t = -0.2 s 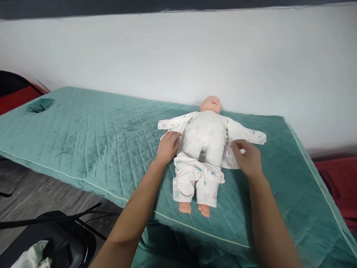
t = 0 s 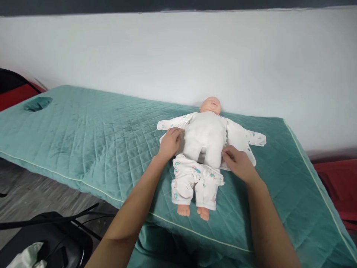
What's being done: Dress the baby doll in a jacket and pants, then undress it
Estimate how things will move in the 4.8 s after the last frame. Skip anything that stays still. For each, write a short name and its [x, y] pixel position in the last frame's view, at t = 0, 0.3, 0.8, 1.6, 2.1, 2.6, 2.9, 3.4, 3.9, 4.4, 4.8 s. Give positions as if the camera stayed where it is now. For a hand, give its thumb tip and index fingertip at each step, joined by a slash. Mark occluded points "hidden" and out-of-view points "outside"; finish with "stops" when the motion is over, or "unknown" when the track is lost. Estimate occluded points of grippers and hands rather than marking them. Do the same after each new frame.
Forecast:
patterned baby pants: [196, 179] [196, 179] [196, 179] [196, 179] [195, 182] [193, 180] [193, 180] [192, 179] [196, 173] [200, 169] [200, 171]
left hand: [180, 135]/[186, 130] [183, 130]/[187, 120] [179, 137]/[181, 135] [182, 155]/[183, 154] [184, 167]/[179, 164] [182, 159]/[178, 158] [182, 158]/[178, 157] [181, 154]/[176, 153] [180, 152]/[175, 152] [182, 152]/[178, 153] [182, 152]/[179, 154]
right hand: [222, 154]/[222, 157] [221, 155]/[222, 162] [220, 157]/[223, 164] [216, 159]/[220, 167] [200, 178]/[201, 171] [200, 178]/[198, 173] [202, 180]/[197, 175] [203, 183]/[198, 176] [218, 165]/[221, 169] [224, 143]/[225, 147] [216, 136]/[217, 140]

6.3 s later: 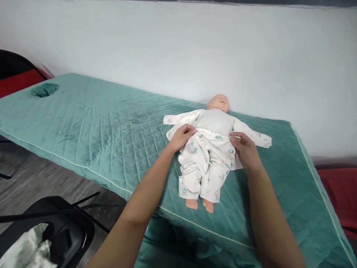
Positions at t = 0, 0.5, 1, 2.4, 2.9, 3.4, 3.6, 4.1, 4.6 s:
left hand: [196, 131]/[193, 133] [194, 131]/[191, 134] [193, 129]/[189, 131] [190, 138]/[195, 136] [194, 136]/[196, 134] unknown
right hand: [230, 139]/[230, 136] [232, 137]/[234, 138] [229, 139]/[230, 140] [229, 149]/[228, 147] [229, 144]/[226, 140] [226, 147]/[224, 144] [225, 149]/[221, 141] [225, 150]/[221, 140] [228, 151]/[225, 144]

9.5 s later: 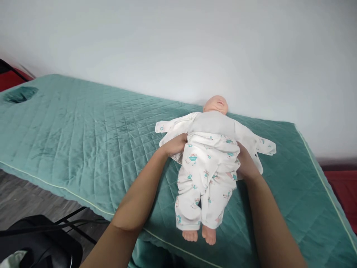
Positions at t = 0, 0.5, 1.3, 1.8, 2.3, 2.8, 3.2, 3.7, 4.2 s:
left hand: [192, 148]/[197, 149] [192, 145]/[195, 146] [185, 142]/[188, 140] [196, 139]/[197, 136] [201, 143]/[196, 141] [198, 130]/[194, 132] [199, 128]/[195, 130] [203, 132]/[202, 129] [203, 131]/[198, 135]
right hand: [220, 152]/[220, 140] [224, 149]/[221, 147] [229, 150]/[228, 152] [235, 148]/[232, 146] [232, 141]/[230, 142] [223, 150]/[229, 148] [223, 139]/[229, 148] [224, 130]/[227, 137] [223, 131]/[224, 138]

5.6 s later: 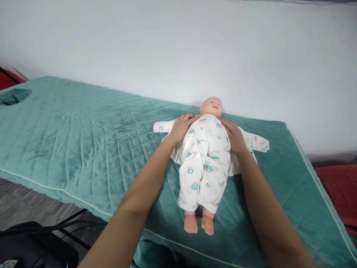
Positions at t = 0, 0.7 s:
left hand: [195, 128]/[201, 116] [186, 136]/[190, 131]
right hand: [223, 126]/[216, 120] [228, 142]/[225, 143]

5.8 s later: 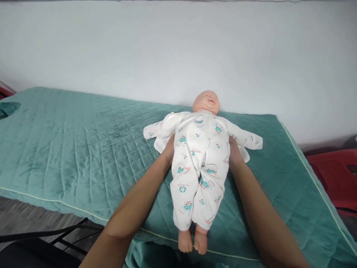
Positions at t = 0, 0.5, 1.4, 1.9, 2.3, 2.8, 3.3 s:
right hand: [216, 136]/[214, 138] [215, 139]/[213, 139] [222, 139]/[225, 130] [230, 126]/[225, 122] [216, 121]/[218, 124] [215, 125]/[218, 131] [216, 119]/[219, 126]

